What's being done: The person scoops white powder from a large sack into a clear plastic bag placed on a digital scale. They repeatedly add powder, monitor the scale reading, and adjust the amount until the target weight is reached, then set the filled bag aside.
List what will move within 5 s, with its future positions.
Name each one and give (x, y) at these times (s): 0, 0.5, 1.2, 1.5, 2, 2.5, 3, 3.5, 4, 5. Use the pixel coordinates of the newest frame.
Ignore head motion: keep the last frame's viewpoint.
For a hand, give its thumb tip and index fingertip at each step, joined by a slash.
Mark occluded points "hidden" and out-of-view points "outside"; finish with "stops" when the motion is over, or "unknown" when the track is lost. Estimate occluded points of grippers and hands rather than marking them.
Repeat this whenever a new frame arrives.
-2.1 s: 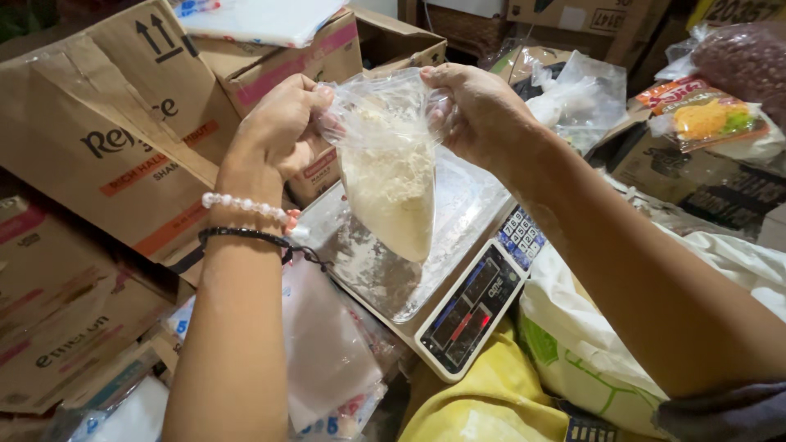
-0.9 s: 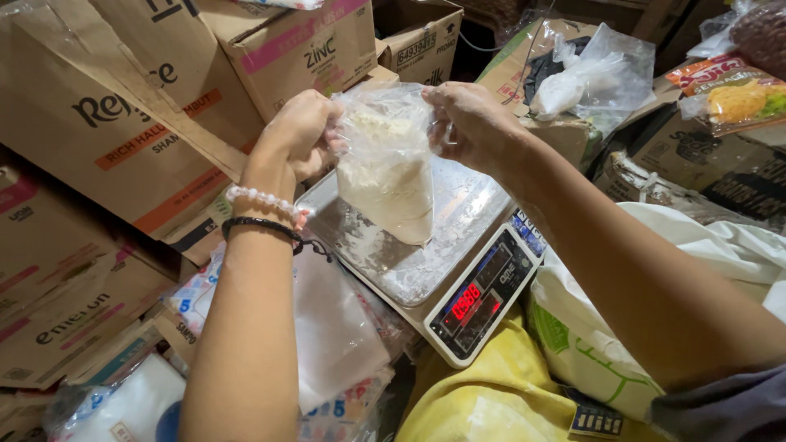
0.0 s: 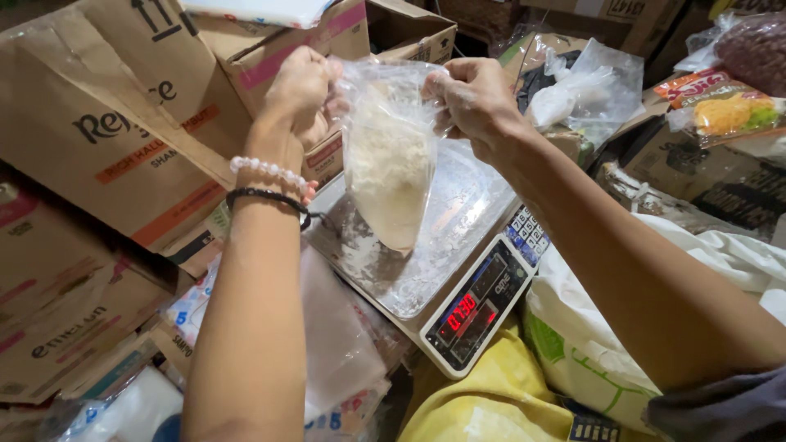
clear plastic bag of powder: (388, 157) (399, 164) (397, 169) (397, 165) (399, 165) (402, 166) (372, 158) stops
left hand: (337, 64)/(329, 69) (366, 92)/(361, 93) (368, 130)/(388, 98) (359, 114)/(371, 97) (382, 104)/(386, 90) (377, 111)/(381, 91) (483, 134)/(484, 114) (636, 279)/(649, 257) (636, 323)/(647, 301) (656, 360)/(650, 324)
right hand: (429, 76)/(426, 95) (449, 111)/(445, 125) (434, 146)/(424, 105) (442, 150)/(436, 95) (413, 124)/(426, 96) (426, 103)/(442, 89) (649, 185)/(670, 185) (632, 303)/(655, 279) (629, 317)/(639, 299) (638, 299)/(649, 313)

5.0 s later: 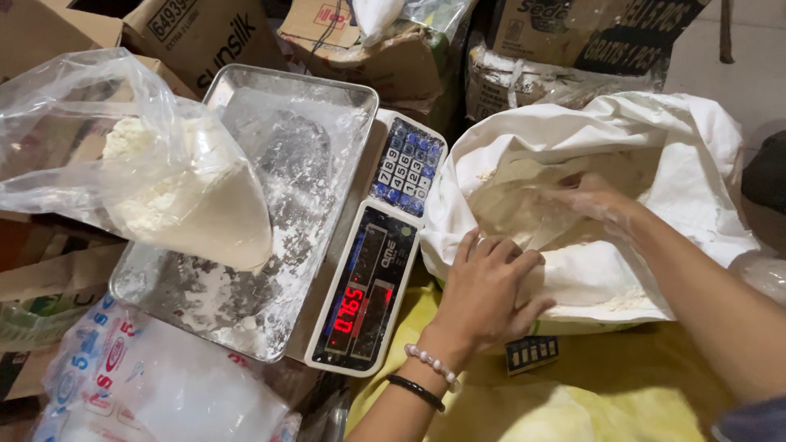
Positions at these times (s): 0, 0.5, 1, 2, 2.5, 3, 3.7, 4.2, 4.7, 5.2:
clear plastic bag of powder: (160, 169) (160, 169) (160, 169) (160, 169) (160, 169) (160, 169) (160, 169) (160, 169) (160, 169) (196, 163)
clear plastic scoop: (534, 219) (553, 211) (544, 231) (531, 208) (547, 200) (564, 167) (433, 125) (317, 118) (171, 95) (66, 53)
left hand: (551, 303)/(538, 259) (544, 331)/(551, 298) (530, 318)/(547, 299) (536, 318)/(544, 288) (540, 330)/(537, 285) (526, 301)/(519, 262) (391, 252)/(379, 225) (288, 259)/(273, 231) (128, 276)/(123, 254) outside
right hand: (540, 197)/(558, 202) (560, 224)/(578, 177) (531, 234)/(565, 222) (557, 184)/(561, 191) (584, 164)/(577, 184) (615, 137)/(613, 144) (494, 67)/(489, 85) (367, 45)/(371, 65) outside/(232, 32) outside

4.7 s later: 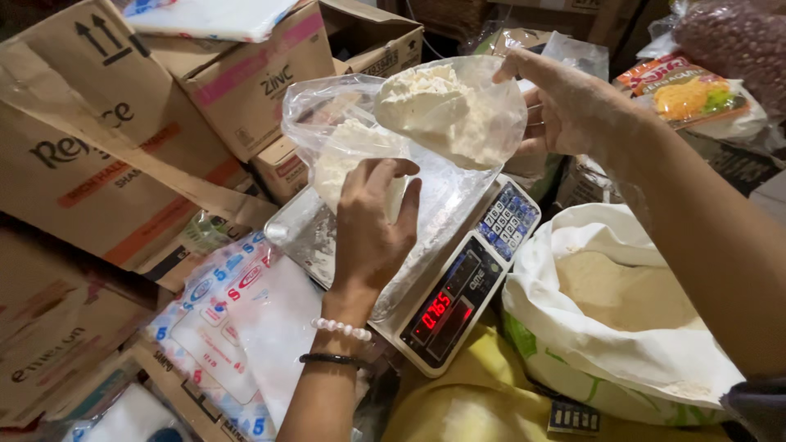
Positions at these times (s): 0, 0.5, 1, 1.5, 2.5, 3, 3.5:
clear plastic bag of powder: (344, 150) (364, 168) (371, 166) (369, 169) stops
clear plastic scoop: (452, 110) (422, 78) (416, 71) (399, 72) (375, 81) (369, 77) (360, 69)
left hand: (419, 181)/(417, 171) (307, 134)/(301, 136) (331, 121)/(247, 122) (320, 125)/(263, 115) (318, 120)/(263, 110) (307, 114)/(262, 111) (299, 114)/(261, 111)
right hand: (502, 71)/(495, 92) (461, 39)/(469, 60) (439, 32)/(459, 41) (404, 37)/(444, 32) (355, 74)/(407, 7) (349, 73)/outside (345, 78)/(393, 6)

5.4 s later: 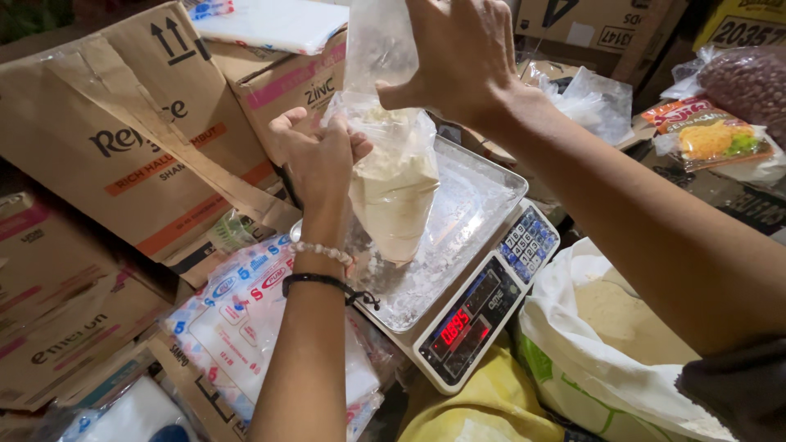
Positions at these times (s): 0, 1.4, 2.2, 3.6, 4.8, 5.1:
clear plastic scoop: hidden (441, 57) (497, 58) (684, 283) (612, 316) (604, 333)
left hand: (339, 118)/(306, 110) (313, 134)/(295, 148) (332, 153)/(309, 160) (535, 232)/(519, 226) (604, 347)/(602, 330) (602, 348)/(600, 329)

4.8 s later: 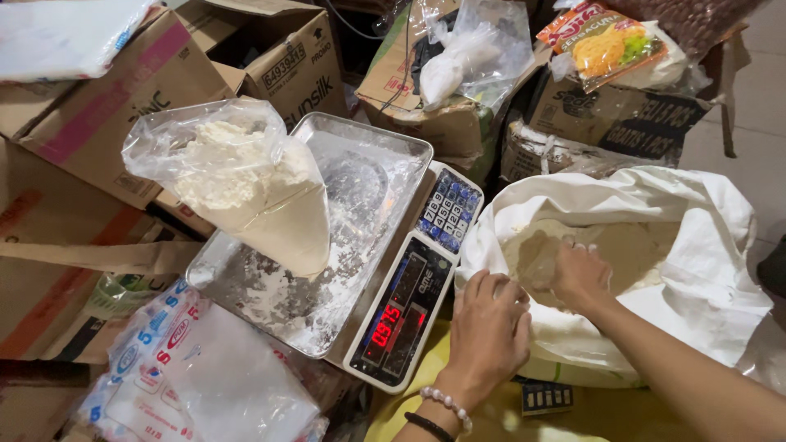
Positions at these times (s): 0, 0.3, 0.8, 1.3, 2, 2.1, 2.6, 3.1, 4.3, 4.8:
clear plastic bag of powder: (246, 184) (246, 184) (246, 184) (246, 184) (246, 184) (246, 184) (246, 184) (246, 184) (254, 202) (255, 207)
clear plastic scoop: (543, 260) (543, 274) (568, 282) (562, 263) (578, 254) (578, 250) (543, 199) (454, 155) (231, 64) (209, 70)
left hand: (525, 319)/(520, 300) (524, 320)/(518, 299) (527, 319)/(522, 301) (528, 318)/(524, 302) (512, 290)/(505, 275) (505, 285)/(499, 271) (453, 253)/(446, 240) (376, 227)/(370, 214) (148, 190)/(170, 199) (148, 193)/(169, 195)
right hand: (535, 289)/(568, 246) (548, 288)/(558, 268) (563, 268)/(577, 270) (583, 243)/(588, 264) (628, 225)/(615, 244) (631, 219)/(616, 234) (602, 171)/(586, 184) (510, 123)/(509, 123) (215, 25)/(269, 17) (193, 45)/outside

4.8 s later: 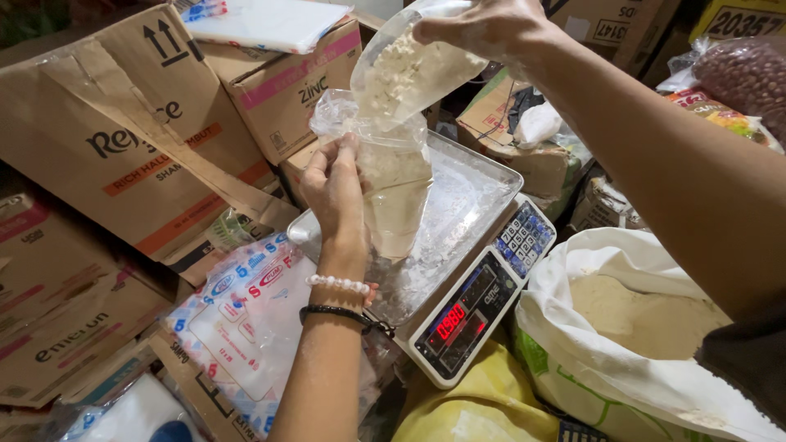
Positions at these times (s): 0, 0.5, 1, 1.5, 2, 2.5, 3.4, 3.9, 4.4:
clear plastic scoop: (415, 64) (412, 60) (414, 50) (412, 47) (426, 56) (442, 43) (468, 32) (513, 53) (441, 80)
left hand: (347, 136)/(356, 143) (350, 139)/(356, 144) (350, 139)/(355, 143) (350, 139)/(355, 140) (350, 136)/(356, 138) (330, 134)/(338, 151) (329, 135)/(337, 153) (320, 127)/(328, 143) (295, 103)/(307, 112)
right hand: (421, 43)/(453, 22) (417, 44)/(445, 2) (416, 46)/outside (415, 48)/outside (434, 39)/outside (457, 15)/(479, 17) outside/(528, 21) (551, 25)/(570, 48) (456, 54)/(483, 73)

